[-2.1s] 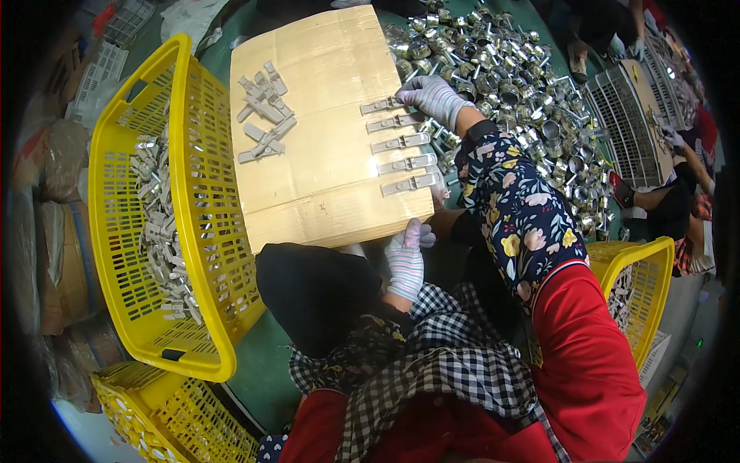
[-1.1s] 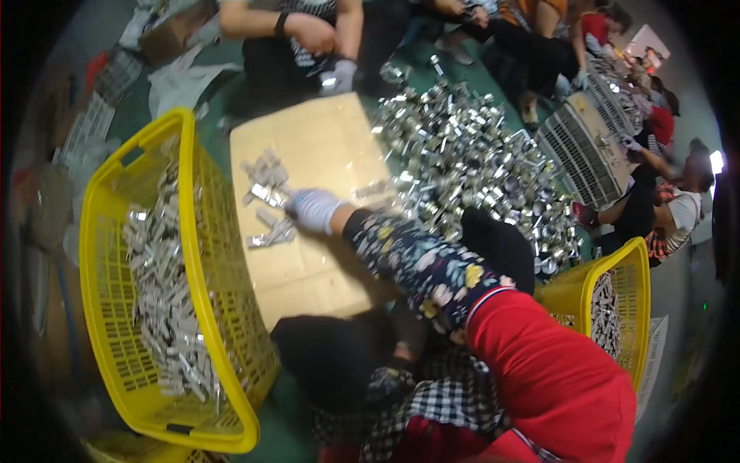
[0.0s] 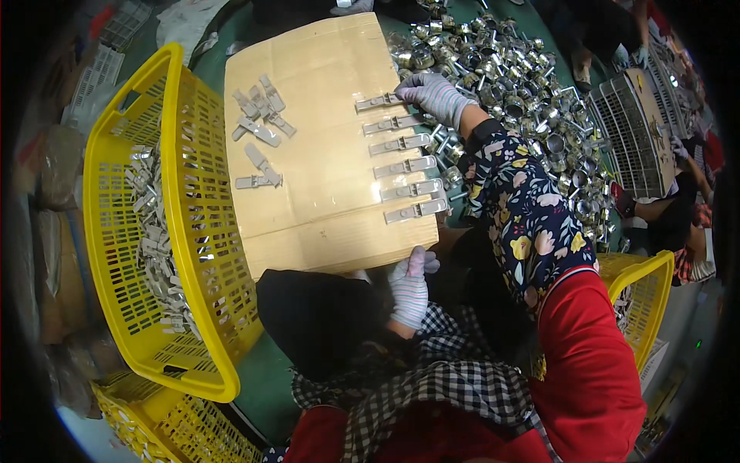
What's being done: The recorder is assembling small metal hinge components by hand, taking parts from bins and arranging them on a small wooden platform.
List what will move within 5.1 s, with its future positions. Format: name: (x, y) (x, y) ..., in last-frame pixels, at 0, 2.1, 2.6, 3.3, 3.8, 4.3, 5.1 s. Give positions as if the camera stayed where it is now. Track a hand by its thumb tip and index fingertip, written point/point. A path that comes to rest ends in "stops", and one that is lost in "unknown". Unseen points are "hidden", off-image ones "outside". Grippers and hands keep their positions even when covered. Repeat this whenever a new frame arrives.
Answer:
round metal cup with stem: hidden hidden (571, 155) (404, 194) (403, 202) (412, 201) (401, 182)
left hand: (418, 249)/(430, 254) (397, 257)/(402, 262) (410, 239)/(421, 244) (436, 236)/(443, 243) (429, 228)/(434, 232) (393, 192)/(387, 182) (417, 200)/(386, 185)
right hand: (400, 94)/(399, 92) (493, 217)/(502, 229) (582, 171)/(571, 140) (414, 211)/(400, 173) (426, 221)/(393, 180) (414, 215)/(396, 180) (394, 166)/(399, 162)

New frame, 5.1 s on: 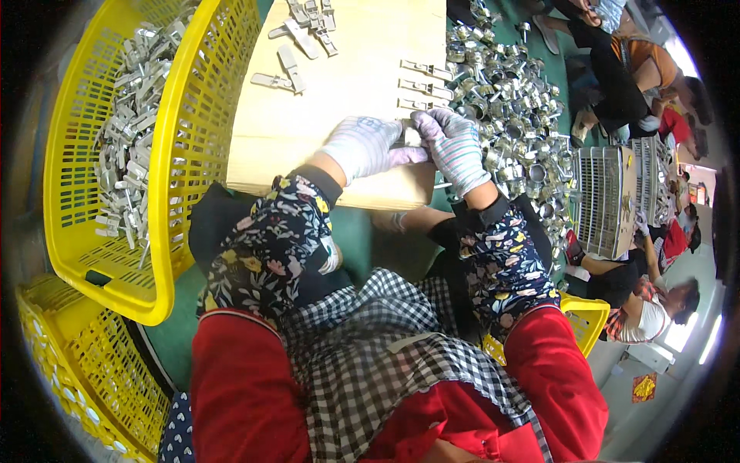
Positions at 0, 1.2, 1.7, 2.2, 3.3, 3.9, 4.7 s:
round metal cup with stem: (413, 137) (435, 85) (417, 99) (419, 94) (418, 39) (409, 40) hidden
left hand: (423, 157)/(392, 136) (416, 92)/(407, 93) (425, 65)/(406, 88) (417, 81)/(396, 92) (419, 13)/(405, 37) (411, 8)/(395, 30) (396, 134)/(386, 131)
right hand: (416, 119)/(417, 120) (421, 110)/(433, 94) (421, 103)/(434, 67) (423, 109)/(431, 70) (425, 47)/(431, 20) (422, 46)/(422, 19) (406, 172)/(414, 149)

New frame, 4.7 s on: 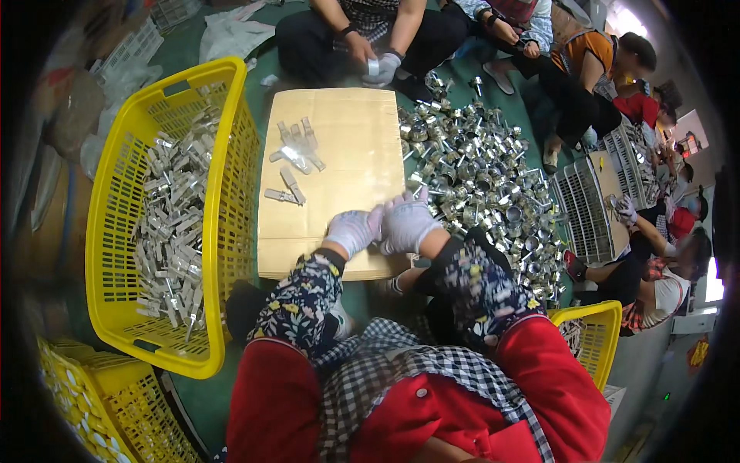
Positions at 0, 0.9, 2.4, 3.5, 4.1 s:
left hand: (379, 220)/(372, 218) (378, 167)/(372, 174) (382, 112)/(375, 124) (373, 103)/(364, 122) (377, 201)/(368, 190)
right hand: (390, 248)/(394, 229) (380, 192)/(391, 172) (388, 141)/(394, 128) (384, 134)/(386, 116) (390, 218)/(394, 205)

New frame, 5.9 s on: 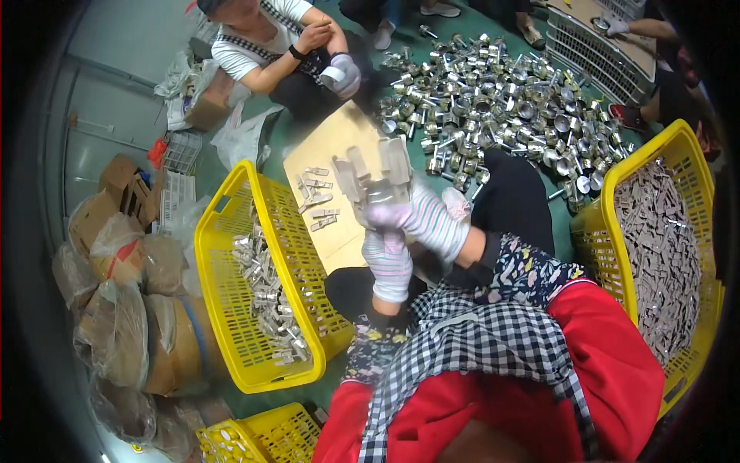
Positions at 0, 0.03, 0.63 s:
round metal cup with stem: (382, 196) (385, 194) (388, 224)
left hand: (389, 221)/(394, 220) (391, 218)/(402, 223) (385, 272)/(352, 185)
right hand: (379, 207)/(372, 175) (381, 205)/(368, 177) (393, 278)/(370, 213)

